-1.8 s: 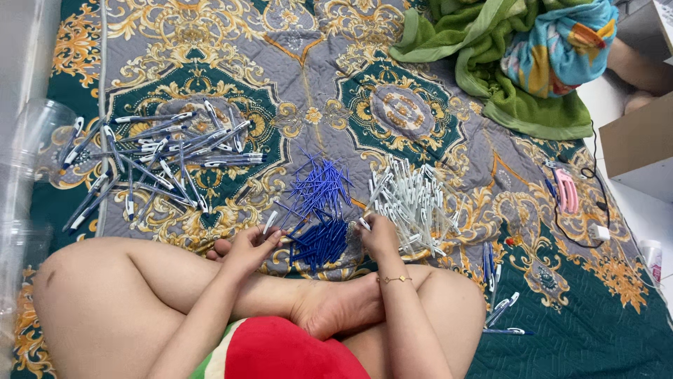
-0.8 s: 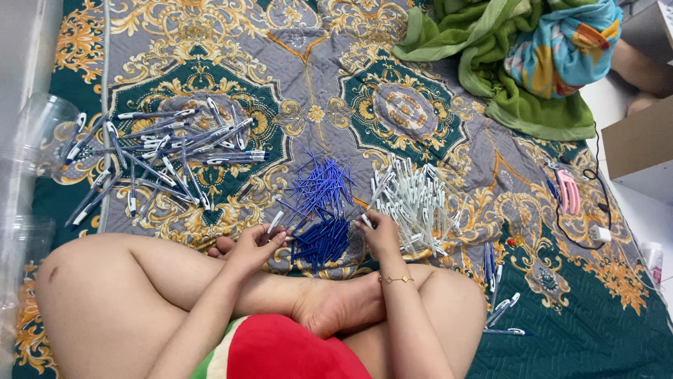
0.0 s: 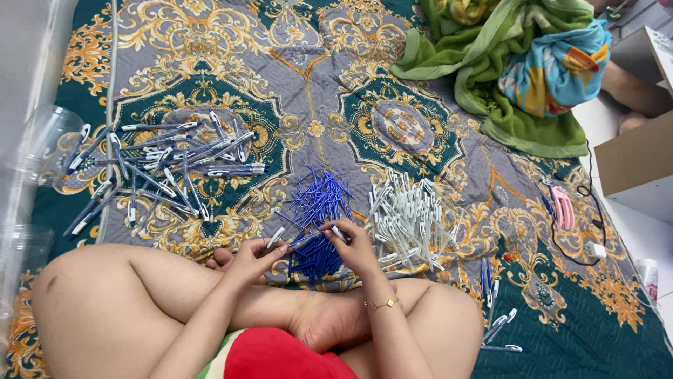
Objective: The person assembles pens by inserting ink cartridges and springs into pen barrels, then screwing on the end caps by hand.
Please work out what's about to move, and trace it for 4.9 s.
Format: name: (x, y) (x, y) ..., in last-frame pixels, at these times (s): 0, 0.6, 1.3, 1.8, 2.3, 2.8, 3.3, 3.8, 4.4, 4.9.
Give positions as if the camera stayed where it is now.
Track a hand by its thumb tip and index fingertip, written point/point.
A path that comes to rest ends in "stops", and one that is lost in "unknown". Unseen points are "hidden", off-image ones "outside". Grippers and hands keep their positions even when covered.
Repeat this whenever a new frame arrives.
clear pen barrel with white clip: (276, 238) (277, 238) (282, 242) (271, 229) (288, 240) (290, 242) (277, 246) (275, 249) (274, 252) (268, 250)
clear pen barrel with white clip: (340, 234) (337, 234) (321, 251) (329, 237) (320, 232) (318, 235) (305, 244) (310, 245) (307, 244) (335, 236)
left hand: (290, 247)/(290, 245) (292, 246)/(291, 244) (292, 255)/(292, 251) (281, 237)/(275, 225) (284, 238)/(295, 239) (285, 239)/(296, 242) (286, 250)/(273, 250) (292, 250)/(268, 259) (285, 250)/(287, 244) (283, 242)/(282, 240)
right hand: (325, 232)/(322, 228) (323, 233)/(320, 229) (306, 254)/(305, 250) (312, 236)/(312, 230) (302, 224)/(307, 225) (296, 226)/(303, 231) (287, 240)/(290, 237) (292, 245)/(293, 243) (294, 237)/(295, 236) (328, 242)/(337, 240)

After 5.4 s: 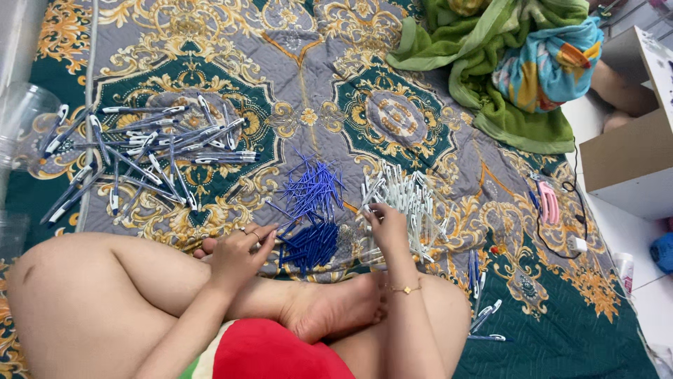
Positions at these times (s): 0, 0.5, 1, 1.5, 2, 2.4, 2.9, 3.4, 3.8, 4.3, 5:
clear pen barrel with white clip: (260, 243) (260, 242) (265, 249) (265, 256) (262, 251) (254, 240) (256, 243) (259, 243) (255, 242) (257, 243) (264, 244)
clear pen barrel with white clip: (368, 213) (448, 260) hidden hidden hidden hidden hidden hidden hidden hidden hidden
dark blue pen ink cartridge: hidden hidden hidden hidden (313, 236) (323, 221) (341, 221) (331, 230) (311, 230) (304, 228) (299, 233)
left hand: (273, 233)/(276, 230) (273, 234)/(276, 230) (284, 253)/(282, 249) (279, 258)/(277, 254) (275, 251)/(272, 248) (269, 236)/(269, 232) (275, 240)/(276, 235) (280, 241)/(281, 236) (270, 235)/(271, 230) (273, 237)/(273, 235) (276, 241)/(278, 239)
right hand: (367, 214)/(368, 208) (447, 261)/(448, 254) (300, 247)/(289, 234) (309, 240)/(312, 234) (309, 235)/(312, 232) (325, 225)/(323, 211) (352, 217)/(349, 213) (337, 220)/(334, 214) (322, 227)/(326, 227) (326, 224)/(324, 213) (320, 229)/(315, 226)

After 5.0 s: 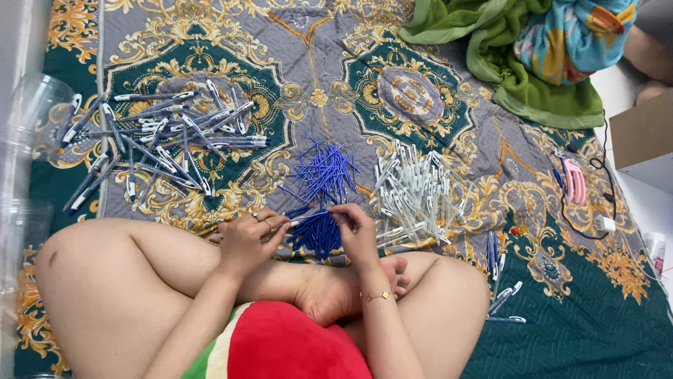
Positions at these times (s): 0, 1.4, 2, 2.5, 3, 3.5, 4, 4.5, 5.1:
clear pen barrel with white clip: (276, 228) (295, 232) (301, 235) (306, 225) (329, 247) (328, 256) (326, 256) (161, 127) hidden
left hand: (287, 225)/(289, 223) (295, 235)/(300, 228) (303, 241)/(301, 236) (310, 238)/(305, 229) (313, 262)/(326, 222) (312, 279)/(319, 218) (309, 280)/(318, 220) (209, 180)/(184, 131) (292, 222)/(289, 213)
right hand: (332, 212)/(326, 209) (307, 231)/(300, 222) (301, 240)/(312, 200) (331, 219)/(316, 206) (359, 233)/(354, 232) (360, 240)/(355, 235) (358, 241)/(352, 237) (351, 201)/(354, 202) (363, 215)/(365, 218)

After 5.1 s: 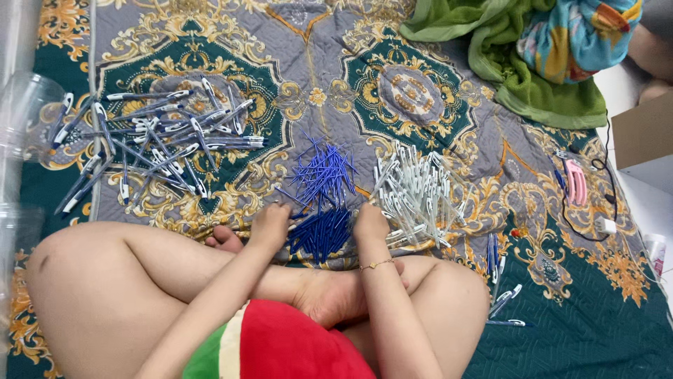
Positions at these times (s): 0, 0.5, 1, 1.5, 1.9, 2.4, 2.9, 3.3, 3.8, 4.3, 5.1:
small blue pen end cap: (291, 215) (285, 209) (265, 203) (268, 203) (262, 211) (275, 213) (276, 212) (259, 201) (260, 203) (275, 211) (288, 220)
thin bright blue pen rod: (288, 196) (288, 196) (288, 196) (283, 192) (293, 195) (290, 211) (291, 210) (280, 213) (281, 213) (288, 215) (296, 216)
left hand: (291, 223)/(287, 215) (282, 213)/(282, 211) (265, 210)/(265, 203) (267, 208)/(268, 203) (276, 203)/(277, 202) (277, 208)/(284, 208) (278, 207)/(286, 206) (266, 199)/(268, 197) (266, 201)/(267, 201) (288, 212)/(289, 208) (285, 214)/(292, 217)
right hand: (362, 216)/(365, 219) (358, 213)/(359, 215) (302, 200)/(308, 203) (289, 203)/(287, 195) (308, 201)/(302, 194) (317, 216)/(307, 210) (315, 215)/(307, 210) (298, 221)/(296, 218) (300, 222)/(300, 218) (301, 222)/(300, 218) (361, 201)/(342, 204)

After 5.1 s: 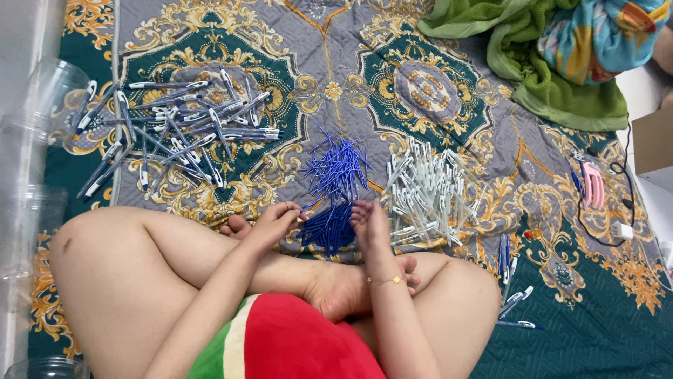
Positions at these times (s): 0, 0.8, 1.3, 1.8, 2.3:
right hand: (376, 198)/(356, 201) (360, 191)/(359, 195) (350, 193)/(351, 195) (332, 202)/(336, 200) (393, 237)/(394, 238)

